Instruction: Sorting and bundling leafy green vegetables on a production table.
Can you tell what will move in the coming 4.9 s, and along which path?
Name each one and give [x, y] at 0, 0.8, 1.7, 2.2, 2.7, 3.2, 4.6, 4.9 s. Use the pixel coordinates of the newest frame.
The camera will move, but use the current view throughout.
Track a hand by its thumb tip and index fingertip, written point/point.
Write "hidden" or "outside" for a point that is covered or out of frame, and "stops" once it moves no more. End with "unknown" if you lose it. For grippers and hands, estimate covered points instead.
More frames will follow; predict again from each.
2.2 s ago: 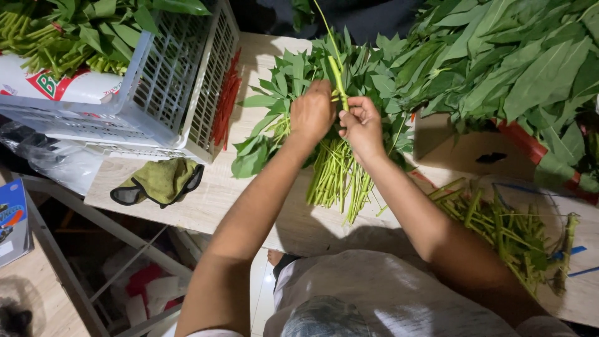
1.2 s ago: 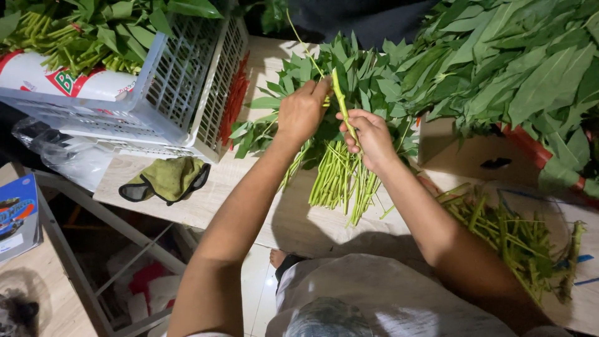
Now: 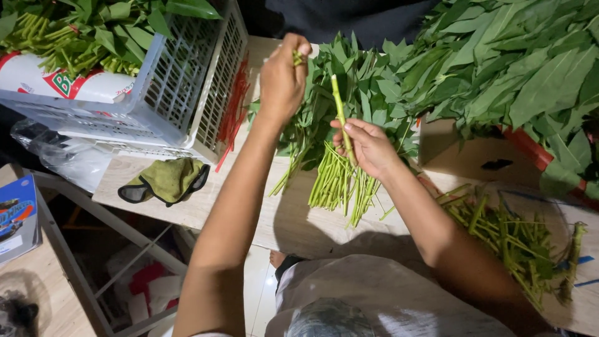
bunch of green leaves with thin stems: [292, 98] [285, 111] [293, 129] [249, 125] [238, 129] [236, 121] [276, 147] [281, 124]
thick green stalk: [343, 120] [398, 150] [444, 196] [444, 196] [444, 196] hidden hidden hidden
thin leafy green stalk: hidden hidden hidden [294, 158] [297, 153] [294, 103] [353, 96] [351, 103]
left hand: [297, 47]/[307, 52] [301, 44]/[297, 53] [313, 73]/[305, 77] [261, 82]/[244, 107] [256, 96]/[248, 113] [261, 81]/[259, 97] [336, 121]/[329, 120] [339, 113]/[347, 90]
right hand: [345, 127]/[332, 126] [405, 158]/[400, 154] [451, 185]/[447, 180] [305, 173]/[305, 179] [290, 172]/[299, 180] [298, 113]/[295, 114] [350, 109]/[348, 110] [352, 115]/[350, 113]

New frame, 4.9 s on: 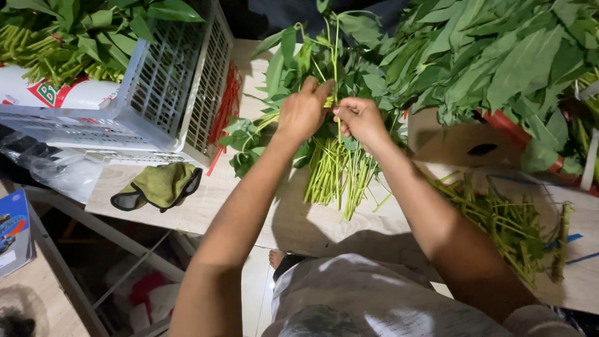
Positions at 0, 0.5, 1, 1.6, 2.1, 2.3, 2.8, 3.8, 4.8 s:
bunch of green leaves with thin stems: [270, 124] [280, 126] [278, 122] [270, 97] [289, 113] [304, 111] [308, 73] [362, 112] [311, 98]
thin leafy green stalk: [337, 98] [344, 101] [349, 106] [355, 115] [356, 110] [363, 116] [441, 169] hidden hidden
left hand: [326, 109]/[332, 86] [337, 116]/[333, 105] [330, 101]/[328, 91] [329, 87]/[336, 85] [337, 87]/[342, 82] [317, 59]/[324, 61] [291, 1]/[297, 19] [382, 55]/[372, 59] [299, 76]/[298, 66]
right hand: [338, 110]/[336, 109] [347, 117]/[344, 117] [351, 115]/[348, 116] [358, 122]/[352, 121] [361, 117]/[354, 118] [365, 124]/[357, 125] [442, 173]/[440, 176] [443, 180]/[441, 175] [345, 115]/[334, 121]

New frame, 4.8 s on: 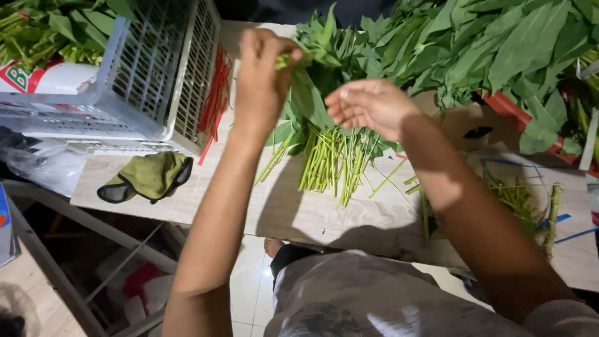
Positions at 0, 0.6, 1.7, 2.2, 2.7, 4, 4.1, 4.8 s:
bunch of green leaves with thin stems: [307, 80] [267, 83] [267, 128] [288, 89] [190, 76] [266, 142] [269, 144] [269, 120]
thick leafy green stalk: hidden [363, 159] [355, 104] [354, 132] [358, 123] [350, 83] [357, 87] [358, 88]
left hand: [294, 56]/[292, 44] [243, 45]/[236, 44] [343, 137]/[359, 130] [274, 35]/[274, 32] [97, 0]/outside [344, 138]/[345, 133] [346, 137]/[344, 133] [346, 100]/[346, 102]
right hand: [342, 98]/[330, 104] [353, 170]/[357, 174] [356, 103]/[357, 92] [351, 124]/[348, 116] [361, 119]/[362, 109] [348, 90]/[358, 73] [354, 85]/[360, 72] [355, 83]/[358, 69]

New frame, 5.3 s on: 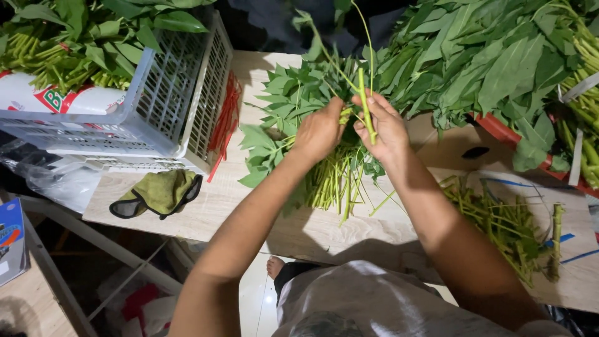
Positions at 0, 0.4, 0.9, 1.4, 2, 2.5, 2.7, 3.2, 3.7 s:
bunch of green leaves with thin stems: [285, 150] [282, 139] [283, 147] [273, 144] [266, 143] [264, 141] [271, 138] [277, 147] [285, 158]
thick leafy green stalk: [366, 108] [362, 110] [353, 107] [350, 110] [343, 116] [349, 107] [347, 118] [350, 132] [356, 140]
left hand: [346, 125]/[341, 117] [352, 143]/[351, 129] [348, 140]/[345, 136] [332, 112]/[333, 100] [325, 117]/[326, 115] [329, 119]/[328, 108] [336, 124]/[343, 112] [338, 140]/[342, 140] [345, 143]/[345, 136]
right hand: [369, 99]/[366, 89] [366, 103]/[361, 96] [353, 109]/[352, 106] [349, 120]/[346, 110] [348, 125]/[345, 118] [353, 125]/[354, 107] [351, 132]/[353, 110] [352, 145]/[352, 123] [356, 148]/[360, 131]

